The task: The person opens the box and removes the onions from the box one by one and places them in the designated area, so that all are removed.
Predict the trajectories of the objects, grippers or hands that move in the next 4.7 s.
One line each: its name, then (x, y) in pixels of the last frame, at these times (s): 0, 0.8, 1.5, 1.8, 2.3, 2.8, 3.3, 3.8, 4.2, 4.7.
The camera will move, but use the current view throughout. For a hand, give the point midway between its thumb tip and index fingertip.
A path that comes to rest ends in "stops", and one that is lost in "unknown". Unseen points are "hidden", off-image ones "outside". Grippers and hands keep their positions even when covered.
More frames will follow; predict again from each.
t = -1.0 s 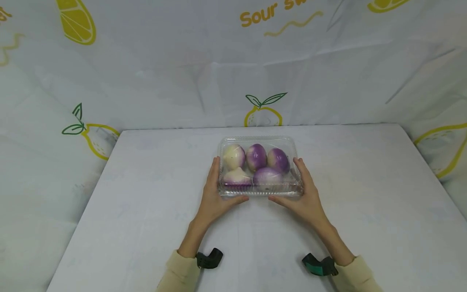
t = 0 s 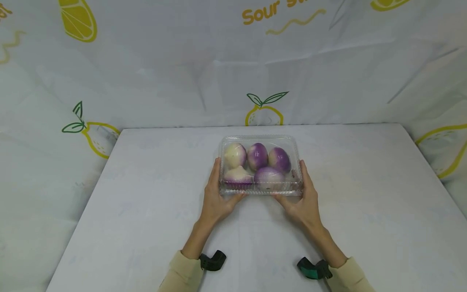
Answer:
clear plastic clamshell box: (260, 166) (260, 166) (260, 167) (260, 167) (260, 167) (260, 169) (261, 175) stops
left hand: (237, 175) (230, 176) (228, 174) (228, 174) (226, 174) (226, 180) (227, 182) (234, 186) stops
right hand: (294, 179) (296, 177) (306, 173) (305, 173) (306, 173) (299, 187) (300, 195) (302, 195) (311, 184) (319, 161)

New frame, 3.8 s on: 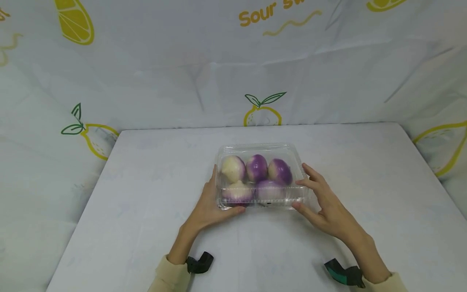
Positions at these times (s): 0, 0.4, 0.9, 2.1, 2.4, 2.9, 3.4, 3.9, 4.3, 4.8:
clear plastic clamshell box: (260, 176) (261, 177) (262, 175) (262, 157) stops
right hand: (300, 194) (309, 183) (316, 160) (310, 120) (303, 126) (300, 136) (299, 144) (292, 160) (288, 172) (289, 177)

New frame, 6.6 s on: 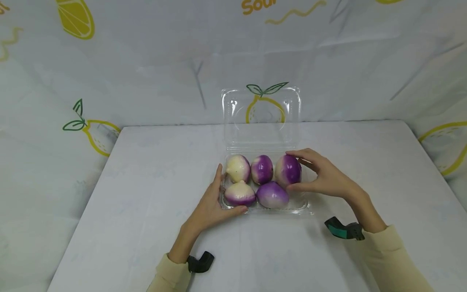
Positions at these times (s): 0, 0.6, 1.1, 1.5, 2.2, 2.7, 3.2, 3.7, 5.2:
dark purple onion: (288, 170) (301, 164) (321, 156) (332, 159) (331, 160) (329, 161) stops
right hand: (295, 173) (303, 166) (321, 157) (334, 156) (334, 159) (331, 160) (329, 160) (329, 159) (277, 193)

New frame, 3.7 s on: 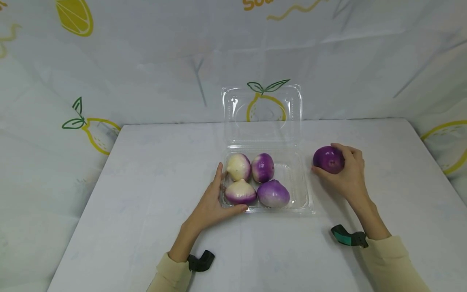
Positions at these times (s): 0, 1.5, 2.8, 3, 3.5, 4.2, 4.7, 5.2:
pale lilac and white onion: (273, 194) (273, 194) (273, 193) (273, 193) (274, 190) (296, 180) (320, 173) (353, 165)
right hand: (331, 158) (278, 192) (275, 194) (275, 194) (278, 190) (305, 182) (330, 174) (364, 165)

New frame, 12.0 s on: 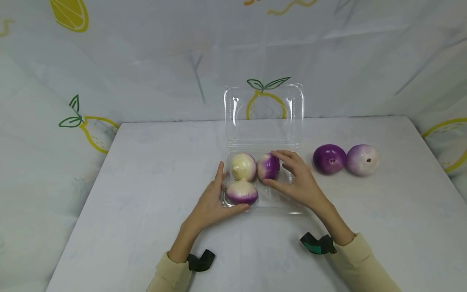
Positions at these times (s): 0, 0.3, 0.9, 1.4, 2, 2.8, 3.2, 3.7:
purple and cream onion: (269, 168) (268, 169) (269, 172) (271, 172) (274, 171) (291, 169) (310, 164) (342, 157)
right hand: (274, 168) (273, 170) (271, 172) (272, 173) (273, 172) (291, 171) (310, 166) (346, 157)

